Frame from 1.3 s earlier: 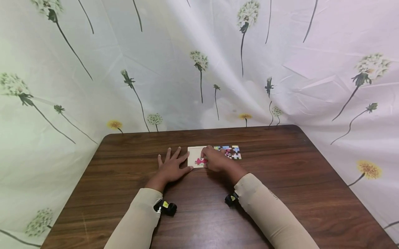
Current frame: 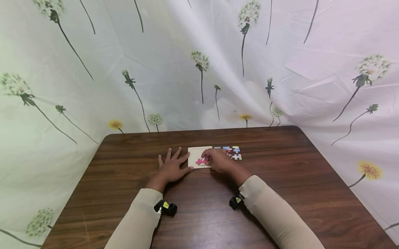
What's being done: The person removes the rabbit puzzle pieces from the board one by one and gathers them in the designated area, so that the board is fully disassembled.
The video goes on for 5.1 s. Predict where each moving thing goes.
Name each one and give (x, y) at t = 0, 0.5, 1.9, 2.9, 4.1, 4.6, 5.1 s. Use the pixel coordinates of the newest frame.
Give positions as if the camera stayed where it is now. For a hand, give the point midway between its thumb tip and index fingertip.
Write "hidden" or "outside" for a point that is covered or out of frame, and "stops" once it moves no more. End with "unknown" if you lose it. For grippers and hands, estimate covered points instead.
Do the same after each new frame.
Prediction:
pink puzzle piece: (202, 162) (206, 159) (230, 163) stops
right hand: (197, 161) (200, 158) (223, 163) (224, 166) (220, 161) (210, 160) (203, 161)

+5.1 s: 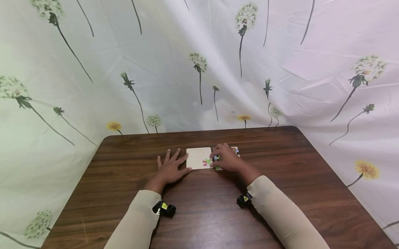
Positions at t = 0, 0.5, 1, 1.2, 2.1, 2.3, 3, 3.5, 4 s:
green and pink corner puzzle piece: (207, 163) (207, 163) (207, 163) (207, 162) (207, 162) (207, 161) (220, 159) (231, 160) (236, 162)
right hand: (202, 162) (199, 164) (199, 164) (200, 164) (198, 161) (198, 160) (210, 159) (220, 159) (226, 161)

